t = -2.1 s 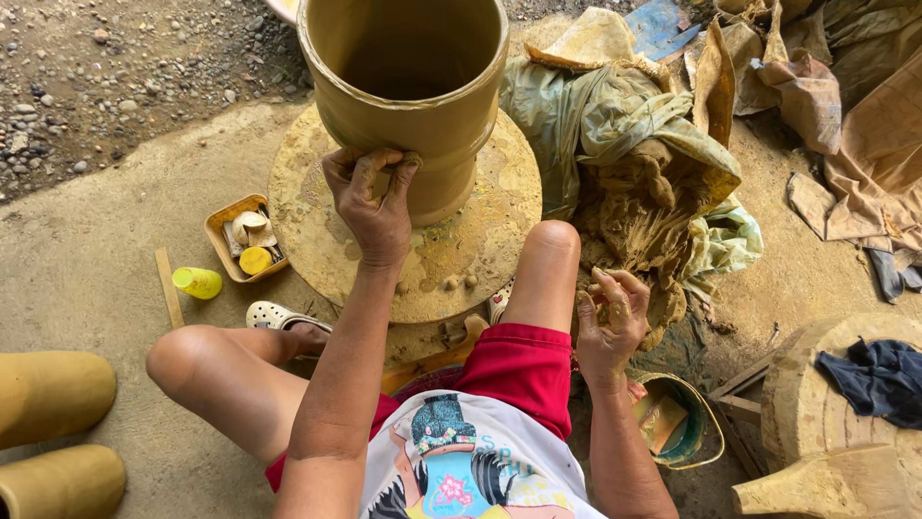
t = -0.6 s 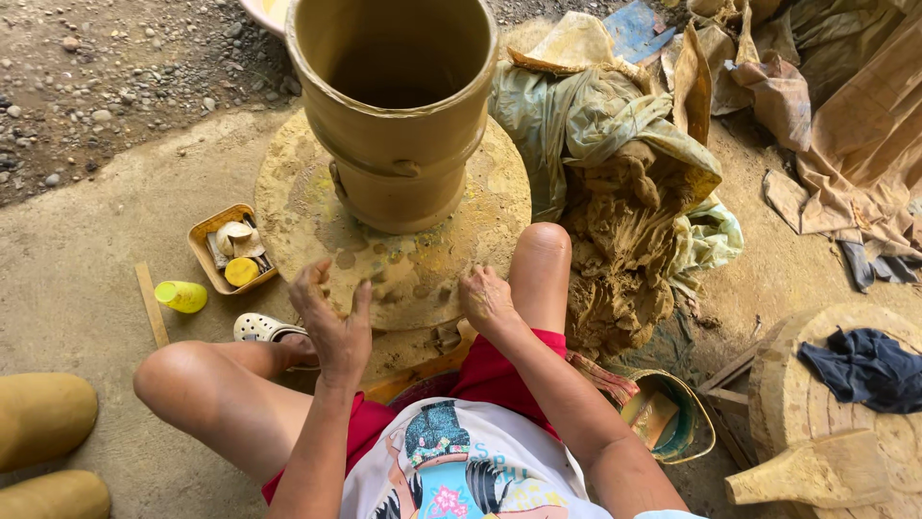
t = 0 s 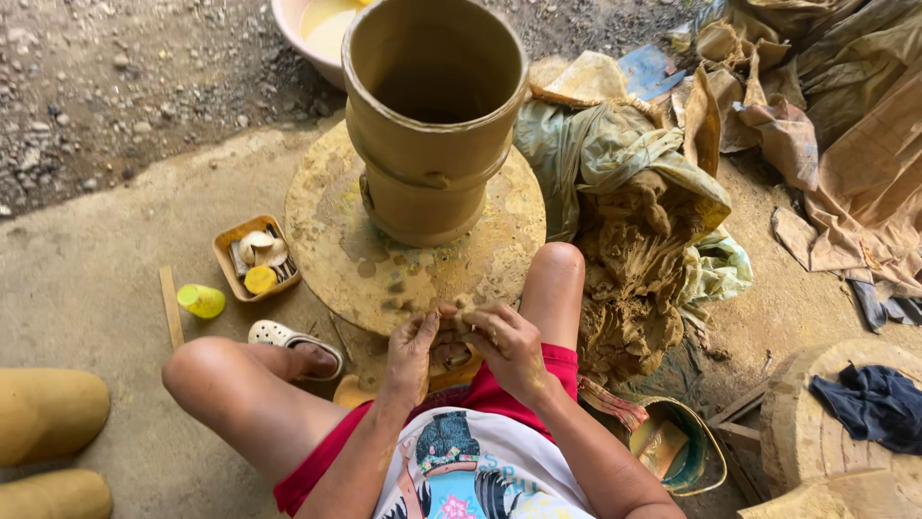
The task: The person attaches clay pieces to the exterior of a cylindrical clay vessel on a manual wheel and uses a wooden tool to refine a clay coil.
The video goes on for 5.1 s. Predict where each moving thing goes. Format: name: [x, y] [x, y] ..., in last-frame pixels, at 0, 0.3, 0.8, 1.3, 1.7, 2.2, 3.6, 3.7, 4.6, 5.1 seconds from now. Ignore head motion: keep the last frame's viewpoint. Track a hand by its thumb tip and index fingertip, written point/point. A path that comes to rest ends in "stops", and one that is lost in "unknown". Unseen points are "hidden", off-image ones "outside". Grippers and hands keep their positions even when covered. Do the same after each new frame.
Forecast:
small clay petal piece: [457, 317] [467, 332] [474, 338] [480, 336] [488, 334] [484, 336] [478, 165] [478, 164] [466, 164] [468, 164]
left hand: [438, 317]/[451, 310] [465, 331]/[447, 299] [470, 336]/[449, 289] [468, 343]/[443, 279] [474, 339]/[445, 275] [470, 335]/[449, 282] [404, 322]/[412, 301] [405, 323]/[413, 303] [399, 327]/[405, 303] [389, 325]/[394, 302]
right hand: [466, 334]/[466, 312] [475, 340]/[474, 317] [482, 349]/[484, 332] [492, 351]/[492, 332] [494, 348]/[495, 329] [491, 351]/[496, 331] [475, 171]/[481, 155] [473, 168]/[480, 158] [468, 159]/[494, 150] [460, 167]/[512, 143]

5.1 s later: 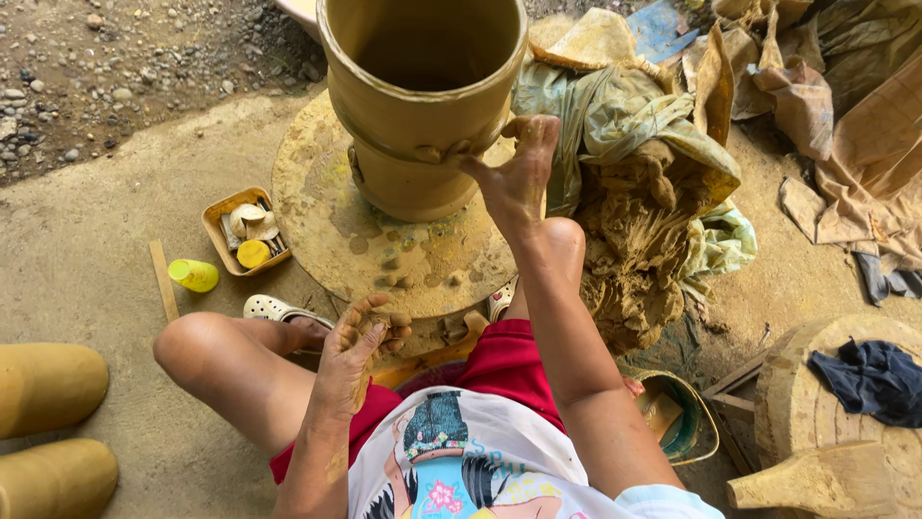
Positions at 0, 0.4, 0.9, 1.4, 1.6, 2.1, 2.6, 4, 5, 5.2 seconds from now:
small clay petal piece: [455, 278] [455, 278] [459, 278] [447, 320] [447, 325] [446, 330] [446, 336] [449, 328] [451, 160] [454, 159]
left hand: [380, 322]/[385, 297] [355, 330]/[354, 304] [403, 333]/[397, 306] [441, 323]/[423, 285] [438, 326]/[418, 288] [443, 334]/[423, 293] [441, 341]/[414, 285] [423, 338]/[410, 294] [396, 339]/[391, 309] [396, 339]/[391, 310]
right hand: [450, 153]/[504, 126] [451, 284]/[452, 268] [458, 290]/[456, 279] [457, 333]/[452, 296] [451, 348]/[452, 313] [453, 349]/[451, 332] [464, 351]/[457, 336] [457, 335]/[448, 324] [453, 162]/[455, 151] [452, 153]/[471, 146]

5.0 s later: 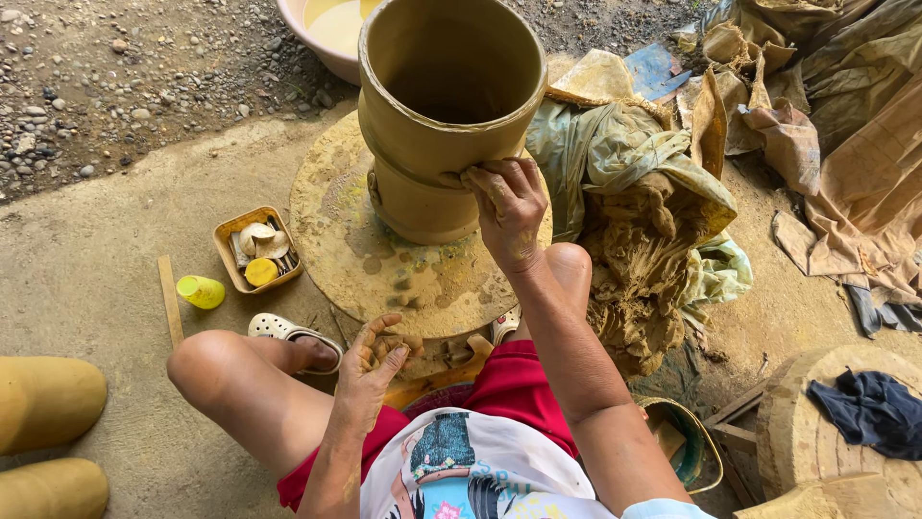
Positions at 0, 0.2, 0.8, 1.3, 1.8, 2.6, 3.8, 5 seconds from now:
round manual pottery wheel: [421, 251] [421, 251] [421, 251] [414, 251] [386, 239] [450, 261] [407, 248] [411, 248]
left hand: [403, 349]/[398, 320] [403, 349]/[398, 321] [343, 294]/[298, 287] [367, 302]/[321, 307] [350, 293]/[306, 302] [369, 284]/[334, 292] [344, 287]/[302, 295] [346, 285]/[302, 293]
right hand: [469, 179]/[472, 169] [466, 171]/[486, 165] [515, 188]/[530, 197] [437, 229]/[483, 184] [671, 283]/[681, 267] [688, 445]/[698, 454] [458, 221]/[490, 174] [454, 177]/[541, 141]

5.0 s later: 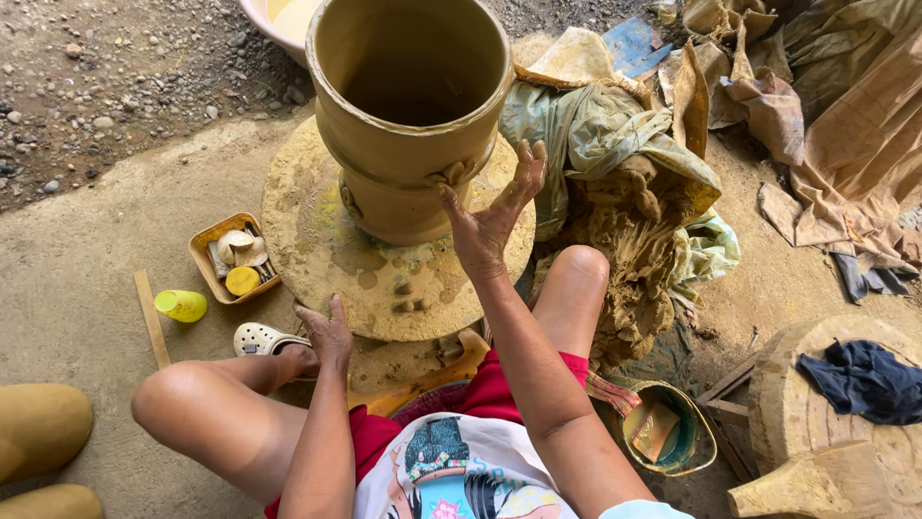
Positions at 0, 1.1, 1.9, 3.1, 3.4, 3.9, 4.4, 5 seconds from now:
right hand: [433, 187]/[522, 145] [448, 184]/[516, 152] [461, 193]/[529, 163] [452, 210]/[473, 172] [445, 207]/[473, 171] [434, 214]/[448, 184] [436, 185]/[516, 145] [440, 185]/[520, 145]

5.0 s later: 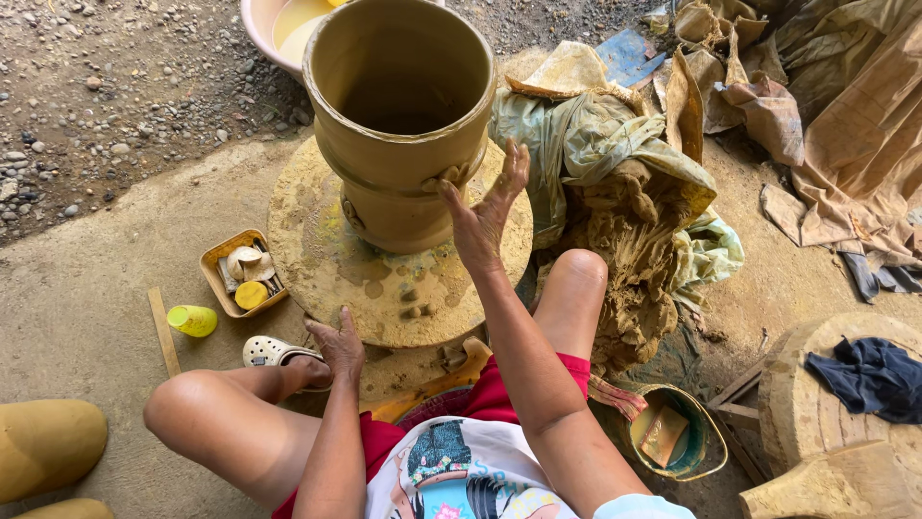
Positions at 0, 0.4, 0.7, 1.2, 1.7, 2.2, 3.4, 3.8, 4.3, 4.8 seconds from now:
bunch of small clay balls: [413, 308] [413, 308] [413, 308] [413, 308] [413, 308] [413, 308] [413, 308] [449, 280] [480, 256] [470, 265]
left hand: [344, 305]/[301, 319] [342, 304]/[299, 318] [341, 303]/[297, 319] [343, 306]/[300, 320] [344, 304]/[301, 315] [344, 306]/[299, 318] [349, 300]/[311, 319] [370, 316]/[329, 332] [336, 307]/[330, 326] [443, 330]/[437, 344]
right hand: [438, 184]/[514, 142] [440, 188]/[506, 150] [443, 187]/[508, 148] [423, 186]/[505, 137] [428, 184]/[511, 138] [449, 181]/[516, 145] [415, 230]/[458, 187] [447, 299]/[446, 263] [478, 274]/[470, 258] [477, 261]/[478, 252]

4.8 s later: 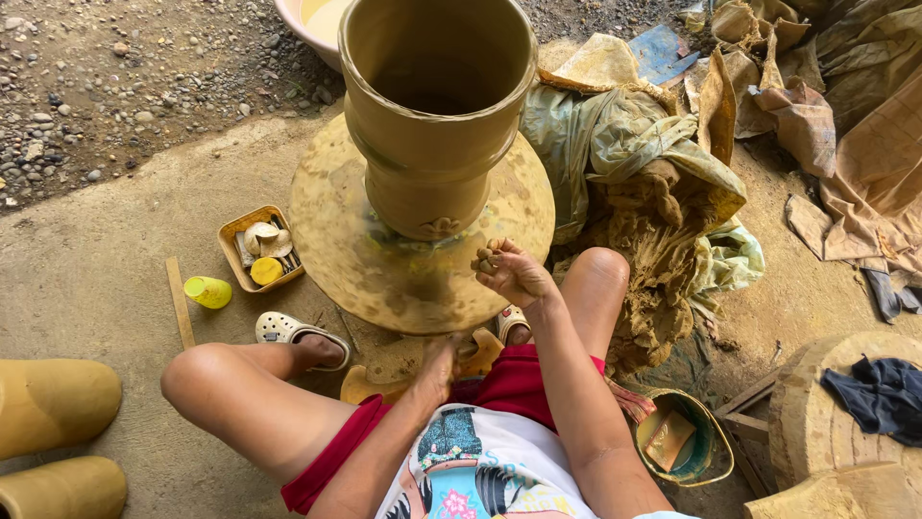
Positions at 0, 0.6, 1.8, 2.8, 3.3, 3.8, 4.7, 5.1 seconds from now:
bunch of small clay balls: [486, 259] [487, 286] [447, 300] [447, 322] [458, 329] [464, 329] [461, 341] [470, 353]
left hand: [453, 323]/[445, 337] [338, 289]/[311, 306] [438, 306]/[432, 288] [435, 318]/[424, 293] [453, 321]/[430, 288] [464, 328]/[439, 282] [453, 334]/[421, 277] [461, 356]/[416, 300]
right hand: [494, 256]/[495, 247] [486, 272]/[481, 266] [439, 295]/[437, 286] [452, 329]/[448, 305] [468, 339]/[461, 313] [465, 339]/[464, 315] [467, 341]/[469, 322] [466, 353]/[471, 329]

